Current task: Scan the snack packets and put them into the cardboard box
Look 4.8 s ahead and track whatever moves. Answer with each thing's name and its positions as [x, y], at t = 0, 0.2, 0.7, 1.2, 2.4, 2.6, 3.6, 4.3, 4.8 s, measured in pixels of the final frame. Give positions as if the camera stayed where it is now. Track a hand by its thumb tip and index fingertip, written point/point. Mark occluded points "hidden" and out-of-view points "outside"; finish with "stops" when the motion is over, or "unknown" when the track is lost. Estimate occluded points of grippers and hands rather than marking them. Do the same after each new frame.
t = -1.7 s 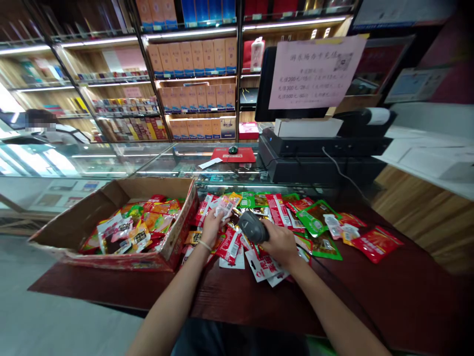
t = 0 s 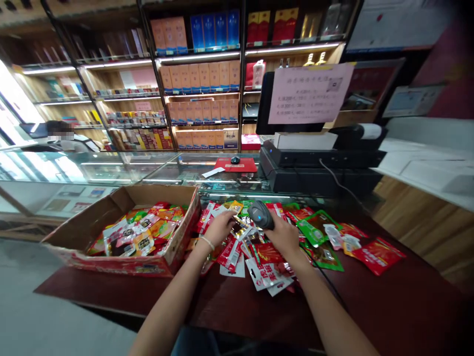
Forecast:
handheld barcode scanner: [261, 217] [266, 215] [266, 214] [262, 219] [255, 220] [253, 211] [268, 213] [319, 216] [308, 220]
white packet of dark snack: [241, 226] [249, 223] [243, 224] [226, 218] [230, 219] [216, 204] [160, 230] stops
red snack packet with white stripe: [278, 212] [278, 212] [278, 212] [278, 212] [278, 212] hidden hidden [282, 218] [269, 206]
left hand: [232, 221]/[238, 212] [234, 224]/[244, 217] [235, 226]/[234, 220] [224, 217]/[223, 210] [229, 217]/[226, 205] [208, 206]/[207, 193] [221, 214]/[226, 206] [280, 216]/[273, 201] [269, 209]/[264, 209]
right hand: [267, 224]/[268, 214] [270, 224]/[273, 213] [270, 224]/[273, 214] [264, 227]/[267, 218] [263, 228]/[262, 219] [257, 220]/[258, 209] [271, 222]/[273, 212] [320, 225]/[327, 220] [309, 228]/[314, 224]

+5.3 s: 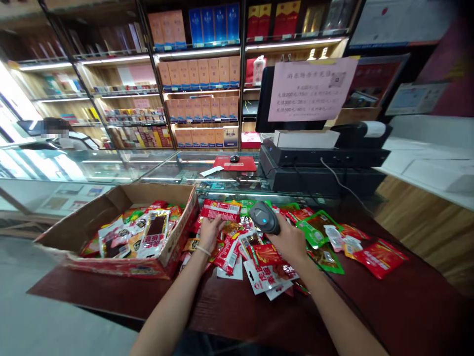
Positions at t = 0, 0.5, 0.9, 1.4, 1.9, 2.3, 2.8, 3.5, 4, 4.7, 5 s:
handheld barcode scanner: [264, 220] [258, 235] [258, 234] [261, 224] [266, 223] [289, 219] [297, 216] [257, 236] [255, 240] [220, 219] [200, 224]
red snack packet with white stripe: [220, 212] [222, 213] [223, 214] [192, 191] [172, 213] [160, 226] [160, 226] [160, 226] [160, 226] [160, 226] hidden
red snack packet with white stripe: [246, 247] [246, 247] [246, 247] [246, 247] [246, 247] [256, 246] [268, 244] [225, 212] [223, 213] [154, 187] [130, 235]
left hand: [222, 215]/[218, 216] [224, 217]/[220, 218] [223, 217]/[219, 217] [186, 197]/[186, 187] [176, 208]/[178, 200] [264, 246]/[262, 234] [274, 251]/[273, 247] [229, 217]/[224, 213] [228, 218]/[223, 214] [153, 197]/[146, 178] [132, 214]/[134, 202]
right hand: [269, 230]/[272, 217] [264, 243]/[264, 231] [264, 242]/[264, 231] [264, 233]/[267, 223] [267, 233]/[273, 223] [291, 229]/[295, 220] [299, 225]/[305, 217] [268, 246]/[263, 230] [266, 248]/[262, 235] [226, 228]/[225, 211] [206, 235]/[206, 218]

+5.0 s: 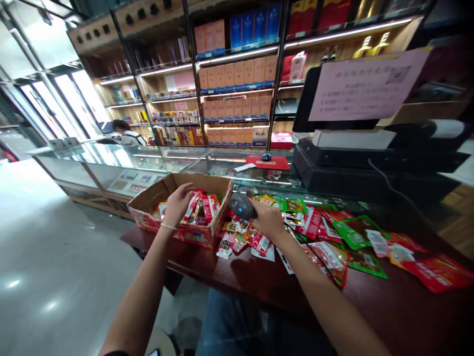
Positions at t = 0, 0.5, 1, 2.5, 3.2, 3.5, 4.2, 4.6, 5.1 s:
handheld barcode scanner: [243, 207] [256, 232] [265, 249] [269, 247] [258, 220] [270, 221] [295, 229] [296, 230] [282, 245]
small pink and white snack packet: [226, 245] [226, 245] [230, 245] [243, 229] [192, 202] hidden hidden hidden hidden
left hand: [194, 192]/[193, 184] [228, 237]/[232, 230] [235, 255]/[241, 240] [244, 228]/[241, 222] [193, 205]/[196, 196] [221, 208]/[225, 201] [260, 223]/[271, 216] [254, 220]/[261, 216] [248, 218]/[257, 211]
right hand: [247, 216]/[247, 202] [264, 240]/[262, 226] [275, 257]/[272, 242] [279, 255]/[276, 241] [265, 230]/[264, 216] [277, 230]/[278, 220] [302, 238]/[303, 229] [304, 240]/[304, 232] [291, 253]/[287, 237]

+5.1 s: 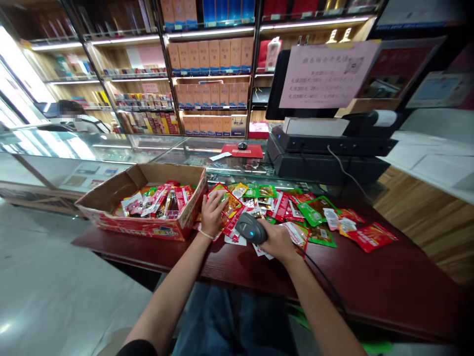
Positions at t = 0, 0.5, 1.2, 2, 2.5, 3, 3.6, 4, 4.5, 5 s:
handheld barcode scanner: [251, 229] [253, 227] [244, 214] [297, 237] [313, 251] [312, 250] [280, 205] [265, 207] stops
red and orange snack packet: [225, 204] [227, 205] [150, 194] hidden hidden hidden hidden hidden hidden hidden
white packet of dark snack: [265, 242] [265, 242] [265, 242] [265, 242] [283, 238] [282, 236] [237, 194] [233, 194] [236, 197] [229, 182]
left hand: [220, 207]/[228, 200] [221, 208]/[229, 200] [153, 193]/[158, 179] [259, 236]/[264, 225] [278, 251]/[277, 235] [273, 243]/[273, 239] [239, 199]/[237, 199] [235, 199]/[235, 201] [236, 201]/[237, 201] [224, 189]/[225, 180]
right hand: [259, 236]/[256, 222] [261, 234]/[258, 220] [245, 223]/[250, 210] [299, 246]/[306, 236] [324, 262]/[325, 249] [322, 260]/[323, 248] [287, 212]/[288, 201] [275, 213]/[272, 200] stops

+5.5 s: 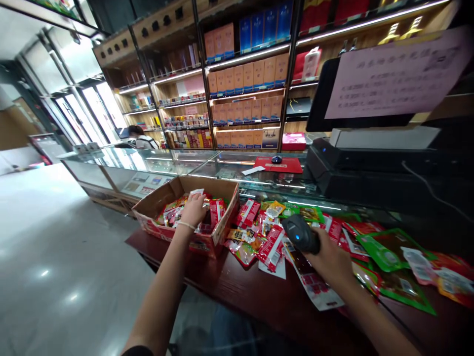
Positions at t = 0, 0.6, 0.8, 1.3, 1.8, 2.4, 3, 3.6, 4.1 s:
handheld barcode scanner: [301, 235] [330, 222] [345, 220] [353, 219] [350, 221] [317, 230] [303, 239] [322, 230] [314, 230]
white packet of dark snack: [196, 200] [184, 200] [184, 200] [184, 200] [184, 200] [184, 200] [184, 200] [184, 200] hidden
white packet of dark snack: [313, 278] [313, 278] [313, 278] [317, 274] [307, 235] [279, 204] [278, 205] [278, 188] [194, 196]
left hand: [205, 205]/[206, 195] [266, 202]/[270, 195] [297, 220]/[299, 212] [303, 263]/[307, 236] [289, 220]/[286, 220] [270, 211]/[268, 206] [270, 211]/[269, 208] [263, 194]/[264, 187] [195, 190]/[192, 183]
right hand: [305, 245]/[309, 230] [335, 235]/[340, 221] [349, 233]/[356, 219] [356, 232]/[366, 219] [351, 232]/[361, 221] [322, 243]/[326, 227] [312, 249]/[311, 239] [324, 240]/[330, 227] [313, 240]/[321, 232]

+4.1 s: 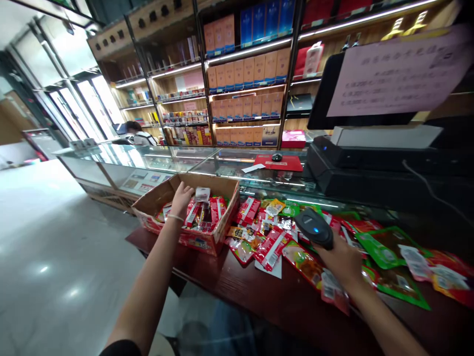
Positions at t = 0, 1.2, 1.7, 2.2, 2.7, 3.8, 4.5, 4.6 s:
handheld barcode scanner: [314, 228] [341, 222] [324, 227] [311, 231] [316, 228] [297, 217] [310, 225] [309, 226]
small yellow snack packet: [275, 208] [274, 205] [280, 210] [278, 210] [280, 196] [209, 205] stops
left hand: [195, 188]/[192, 181] [280, 217]/[284, 205] [285, 212]/[281, 206] [281, 208]/[279, 204] [281, 198]/[281, 193] [258, 214]/[263, 207] [282, 248]/[273, 237] [281, 248]/[270, 241]
right hand: [313, 238]/[321, 230] [339, 234]/[348, 222] [326, 238]/[333, 225] [315, 242]/[318, 232] [321, 240]/[323, 227] [298, 229]/[304, 216] [313, 237]/[318, 226] [312, 237]/[317, 228]

